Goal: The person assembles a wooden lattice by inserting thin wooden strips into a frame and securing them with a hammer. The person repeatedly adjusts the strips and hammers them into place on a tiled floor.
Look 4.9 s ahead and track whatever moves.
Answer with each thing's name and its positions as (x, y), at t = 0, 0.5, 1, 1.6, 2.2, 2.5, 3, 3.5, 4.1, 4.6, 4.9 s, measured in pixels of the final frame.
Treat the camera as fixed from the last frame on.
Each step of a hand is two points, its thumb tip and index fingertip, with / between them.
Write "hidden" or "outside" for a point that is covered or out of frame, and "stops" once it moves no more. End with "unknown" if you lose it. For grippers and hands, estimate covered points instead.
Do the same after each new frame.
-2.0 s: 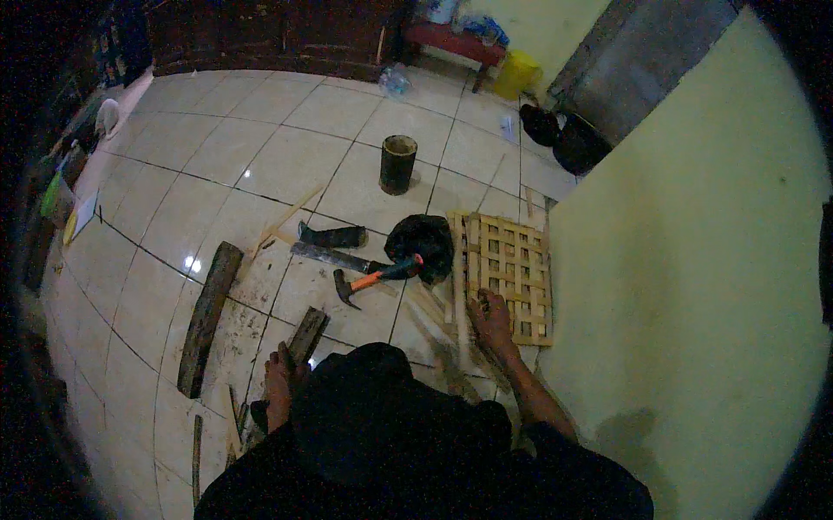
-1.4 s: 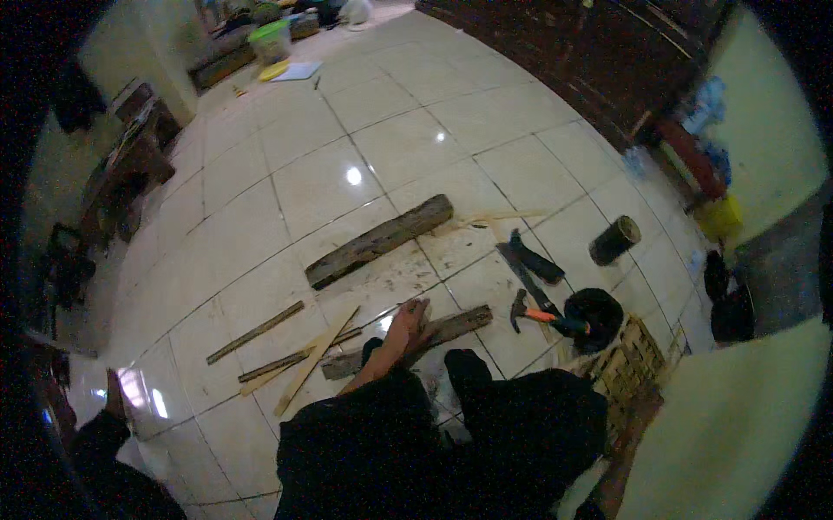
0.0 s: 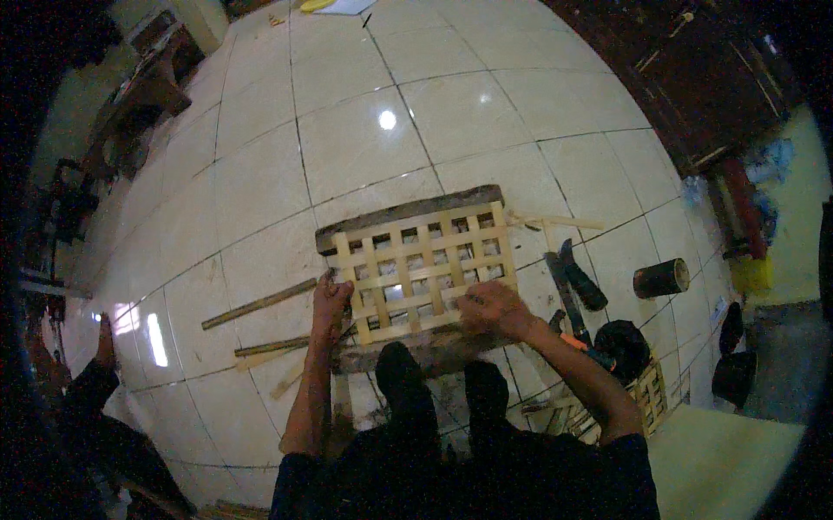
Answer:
woven bamboo lattice panel: (426, 272) (420, 266) (405, 255) (415, 263) stops
dark weathered wooden block: (419, 354) (419, 353) (416, 323) (428, 322) stops
dark-edged bamboo strip: (260, 303) (260, 303) (260, 303) (260, 303) (260, 303) (260, 303) (260, 303) (260, 303) (260, 303) (255, 320) (267, 324)
wide pale bamboo strip: (302, 367) (302, 367) (302, 367) (302, 367) (302, 367) (302, 367) (302, 367) (286, 338) (307, 350) (313, 354) (313, 354)
left hand: (349, 281)/(338, 271) (343, 273)/(348, 271) (323, 270)/(326, 267) (335, 271)/(341, 265) (336, 271)/(328, 265) (419, 327)/(417, 305) (422, 323)/(418, 306) (320, 337)/(302, 325) (290, 359)/(280, 346) (264, 318)/(262, 309) (279, 333)/(276, 321)
right hand: (472, 317)/(458, 300) (486, 353)/(482, 327) (474, 323)/(472, 302) (520, 307)/(528, 292) (508, 295)/(517, 282) (443, 324)/(442, 303) (439, 320)/(442, 304) (463, 316)/(462, 301) (470, 312)/(468, 298) (477, 309)/(475, 294) (460, 311)/(461, 295)

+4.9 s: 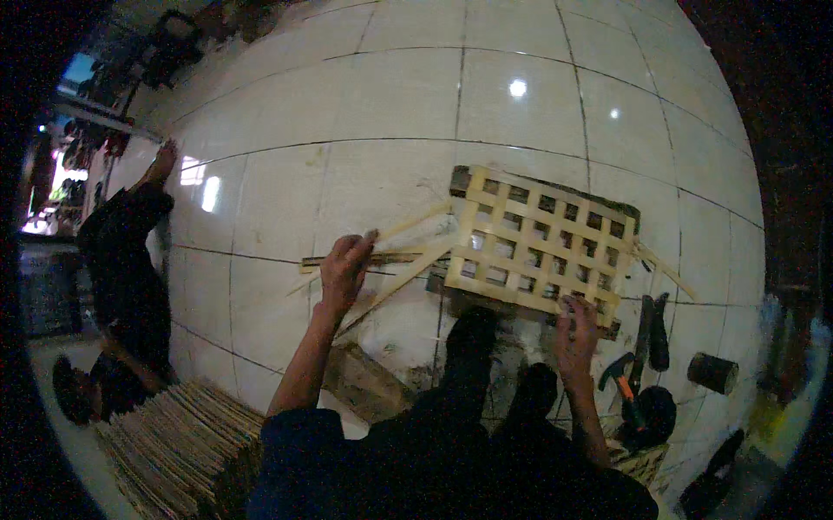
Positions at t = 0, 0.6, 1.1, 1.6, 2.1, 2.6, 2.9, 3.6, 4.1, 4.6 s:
dark-edged bamboo strip: (375, 240) (511, 316) (516, 308) (523, 306) (527, 305) (526, 303) (521, 303) hidden hidden hidden
left hand: (371, 251)/(375, 238) (457, 231)/(446, 215) (464, 216)/(464, 214) (457, 230)/(460, 223) (458, 218)/(459, 217) (454, 216)/(456, 215) (454, 216)/(456, 212) (457, 224)/(459, 217) (461, 229)/(464, 224) (460, 230)/(462, 226)
right hand: (562, 314)/(569, 298) (588, 334)/(584, 328) (600, 336)/(595, 327) (604, 331)/(605, 325) (605, 333)/(608, 327) (608, 329)/(600, 327) (604, 330)/(596, 331) (616, 318)/(613, 317) (611, 311)/(611, 311) (614, 310)/(613, 309)

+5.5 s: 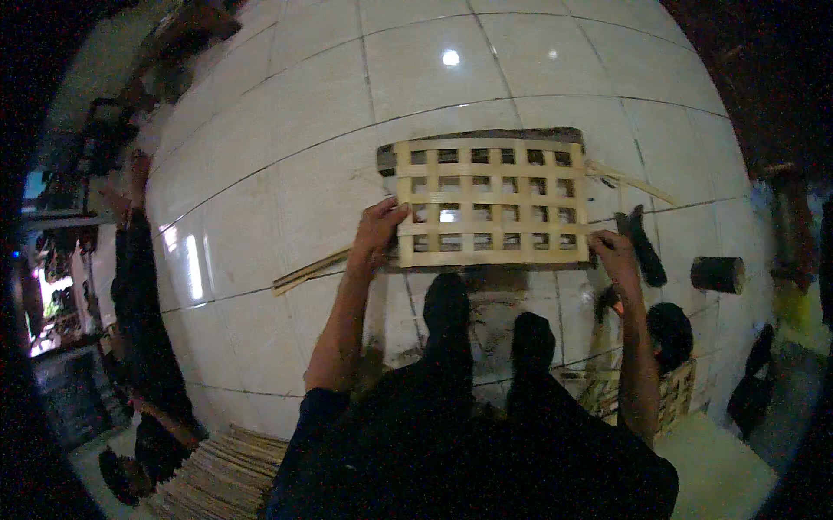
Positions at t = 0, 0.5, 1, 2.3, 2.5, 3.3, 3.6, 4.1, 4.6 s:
left hand: (407, 209)/(411, 205) (401, 204)/(406, 200) (400, 208)/(406, 206) (408, 204)/(413, 199) (408, 204)/(413, 200) (407, 270)/(414, 250) (408, 269)/(414, 251) (365, 286)/(351, 269) (345, 275)/(340, 260)
right hand: (590, 240)/(590, 237) (584, 236)/(586, 235) (584, 236)/(584, 237) (589, 232)/(592, 232) (589, 231)/(592, 233) (508, 264)/(506, 244) stops

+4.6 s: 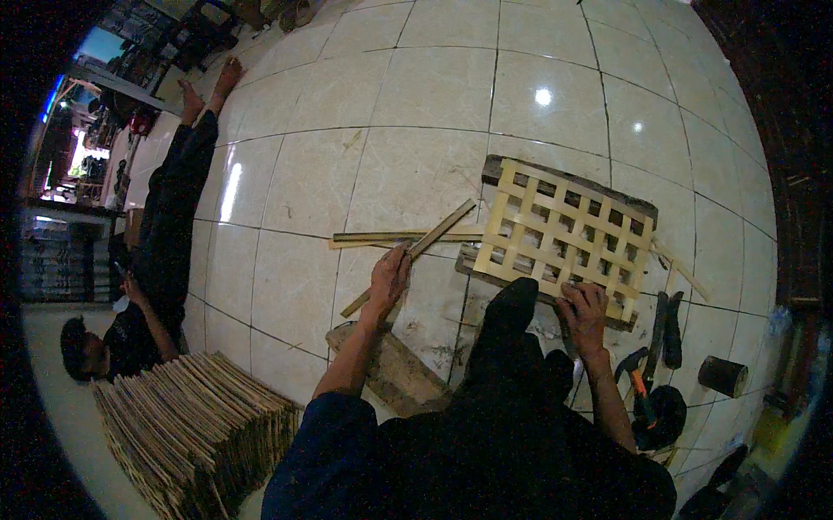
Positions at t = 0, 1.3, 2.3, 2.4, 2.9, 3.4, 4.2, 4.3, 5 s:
dark-edged bamboo strip: (402, 237) (399, 231) (381, 210) (381, 201) stops
thin pale bamboo strip: (400, 242) (409, 229) (416, 219) (416, 219) (406, 215) (394, 219) (384, 219) stops
left hand: (407, 258)/(408, 243) (376, 243)/(374, 230) (360, 236)/(353, 225) (370, 228)/(362, 213) (384, 228)/(385, 222) (376, 236)/(376, 228) (416, 261)/(412, 241) (417, 261)/(414, 241) (368, 217)/(361, 200)

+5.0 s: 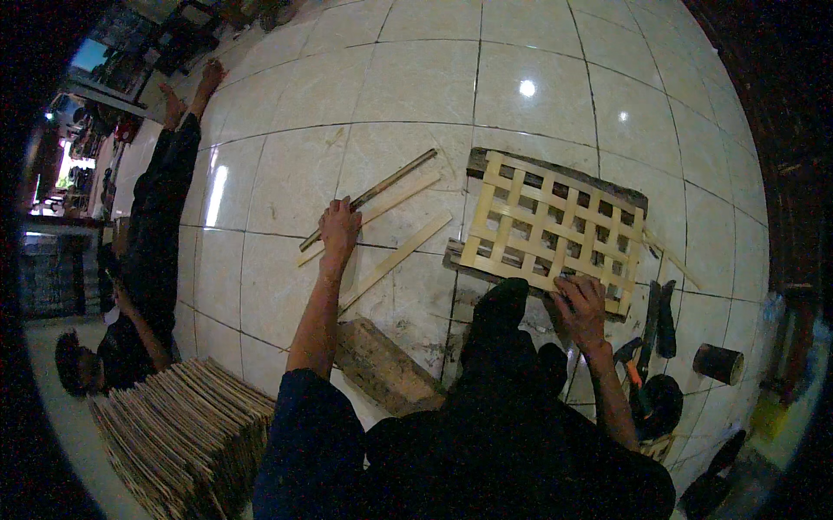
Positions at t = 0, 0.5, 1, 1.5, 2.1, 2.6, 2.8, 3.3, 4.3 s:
woven bamboo lattice panel: (552, 230) (562, 213) (563, 215) (565, 213) (572, 206) (577, 186) (572, 199) (564, 209) (556, 222)
dark-edged bamboo strip: hidden (528, 277) (534, 326) (533, 333) stops
dark-edged bamboo strip: (367, 196) (358, 202) (393, 197) (438, 213) (388, 204) (458, 266) (504, 265) (527, 269) (538, 279)
left hand: (355, 214)/(347, 197) (344, 219)/(345, 211) (374, 216)/(372, 205) (415, 230)/(414, 211) (370, 235)/(372, 227) (436, 272)/(444, 255) (489, 270)/(503, 257) (510, 271)/(525, 259) (471, 218)/(463, 227)
right hand: (557, 297)/(561, 281) (562, 285)/(568, 269) (550, 338)/(556, 324) (596, 285)/(611, 267) (616, 267)/(634, 249) (629, 247)/(640, 235) (615, 255)/(630, 241) (598, 278)/(617, 261) (629, 282)/(633, 273)

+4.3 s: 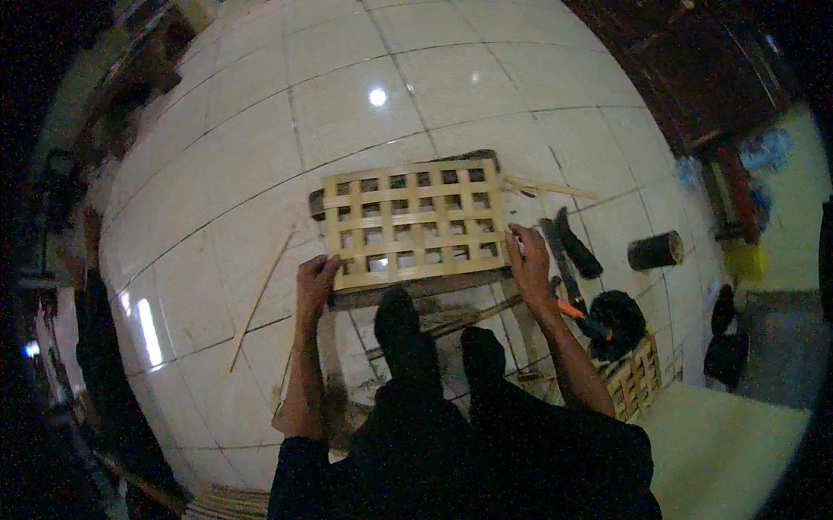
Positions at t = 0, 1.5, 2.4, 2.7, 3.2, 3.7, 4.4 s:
left hand: (338, 259)/(337, 270) (342, 265)/(344, 275) (337, 263)/(342, 272) (337, 263)/(340, 273) (334, 265)/(338, 273) (337, 264)/(339, 273) (373, 299)/(367, 274)
right hand: (511, 239)/(513, 228) (511, 241)/(511, 237) (508, 241)/(510, 237) (505, 241)/(505, 239) (502, 243)/(500, 241) (493, 315)/(493, 296) (504, 319)/(492, 306)

